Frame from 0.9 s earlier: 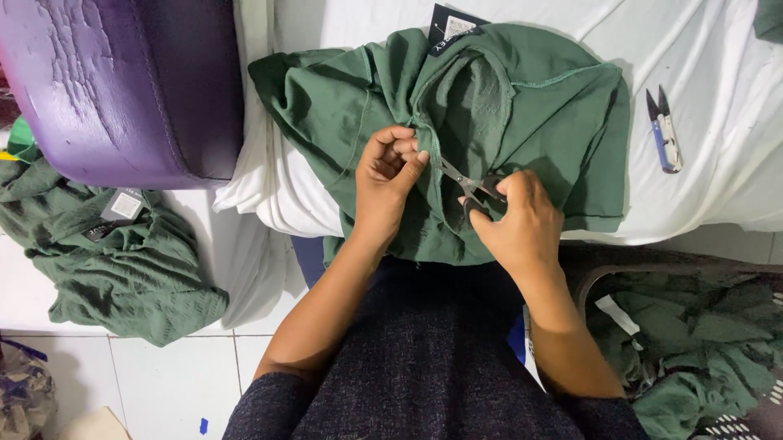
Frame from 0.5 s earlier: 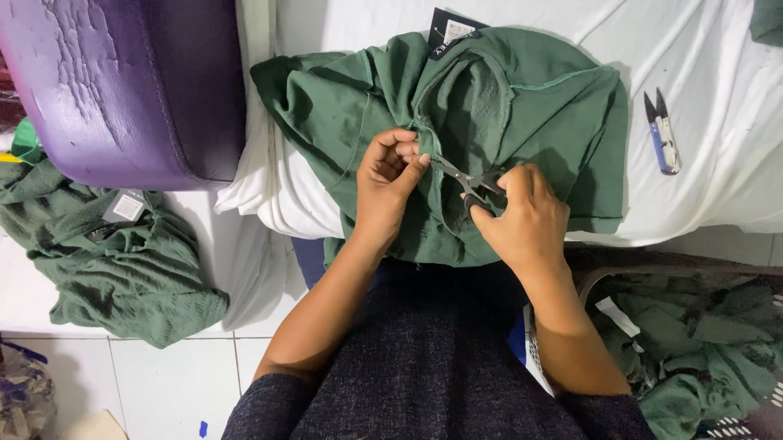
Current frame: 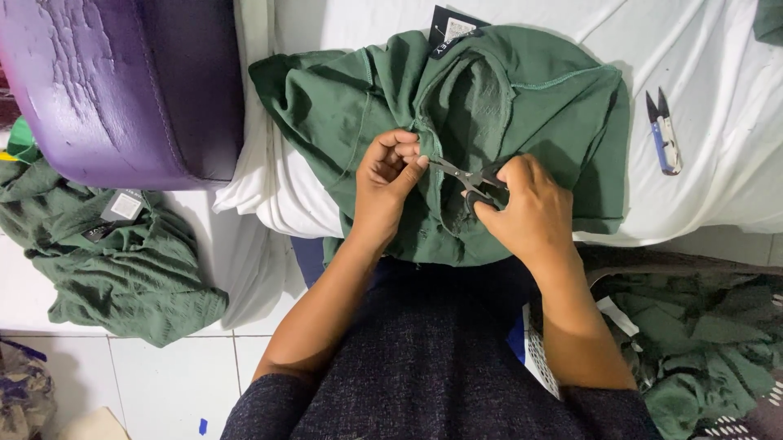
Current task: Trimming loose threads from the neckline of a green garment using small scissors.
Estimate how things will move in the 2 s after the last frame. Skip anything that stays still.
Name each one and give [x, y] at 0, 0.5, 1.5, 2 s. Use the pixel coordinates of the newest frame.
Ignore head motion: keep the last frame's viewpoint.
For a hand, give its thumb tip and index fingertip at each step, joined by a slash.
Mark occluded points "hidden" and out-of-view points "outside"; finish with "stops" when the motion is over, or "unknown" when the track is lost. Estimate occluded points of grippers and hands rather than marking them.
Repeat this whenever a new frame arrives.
small black-handled scissors: [472, 180] [472, 176] [482, 161] [484, 162]
right hand: [478, 190]/[505, 185] [489, 185]/[511, 178] [509, 137]/[518, 151] [506, 151]/[520, 158]

